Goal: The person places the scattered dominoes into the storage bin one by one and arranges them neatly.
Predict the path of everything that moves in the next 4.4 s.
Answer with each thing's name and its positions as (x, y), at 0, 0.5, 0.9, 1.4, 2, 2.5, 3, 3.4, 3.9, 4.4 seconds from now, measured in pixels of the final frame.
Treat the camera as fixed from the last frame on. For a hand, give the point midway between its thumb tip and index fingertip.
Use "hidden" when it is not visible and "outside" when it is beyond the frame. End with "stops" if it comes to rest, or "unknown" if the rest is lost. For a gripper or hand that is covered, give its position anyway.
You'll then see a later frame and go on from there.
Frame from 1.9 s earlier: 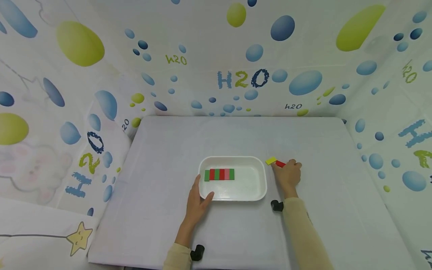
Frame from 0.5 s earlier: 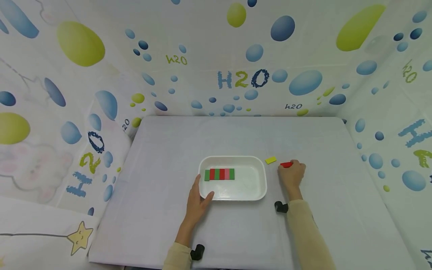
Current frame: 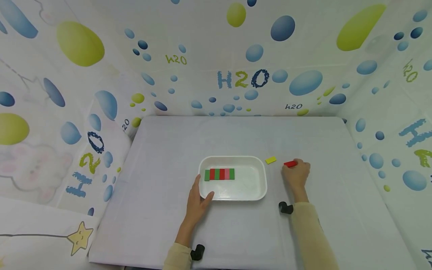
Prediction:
red domino: (290, 164) (294, 160) (296, 156) (296, 151) (289, 148) (276, 149) (263, 152) (252, 158) (243, 165) (240, 170)
right hand: (286, 163) (289, 159) (291, 155) (291, 149) (283, 146) (270, 148) (256, 152) (246, 158) (236, 165) (233, 170)

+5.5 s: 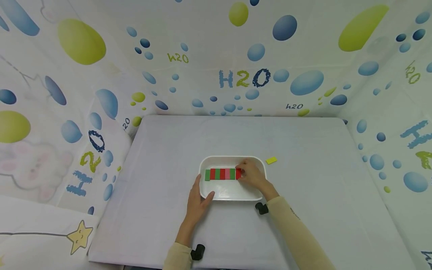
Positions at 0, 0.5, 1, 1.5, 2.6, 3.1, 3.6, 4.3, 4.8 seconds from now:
right hand: (232, 174) (231, 175) (230, 174) (231, 174) (230, 170) (240, 156) (258, 143) (271, 145) (271, 152)

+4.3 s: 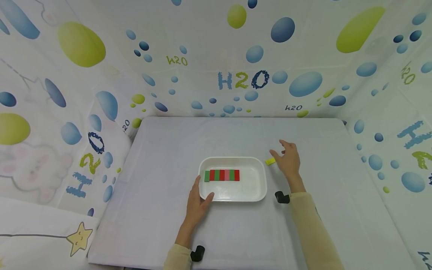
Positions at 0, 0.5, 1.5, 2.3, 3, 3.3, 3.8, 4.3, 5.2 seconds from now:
yellow domino: (271, 161) (271, 161) (271, 161) (273, 160) (279, 162) (283, 160) (283, 156) (271, 157) (251, 167)
right hand: (270, 146) (270, 152) (266, 160) (269, 161) (276, 162) (278, 160) (278, 157) (265, 156) (245, 168)

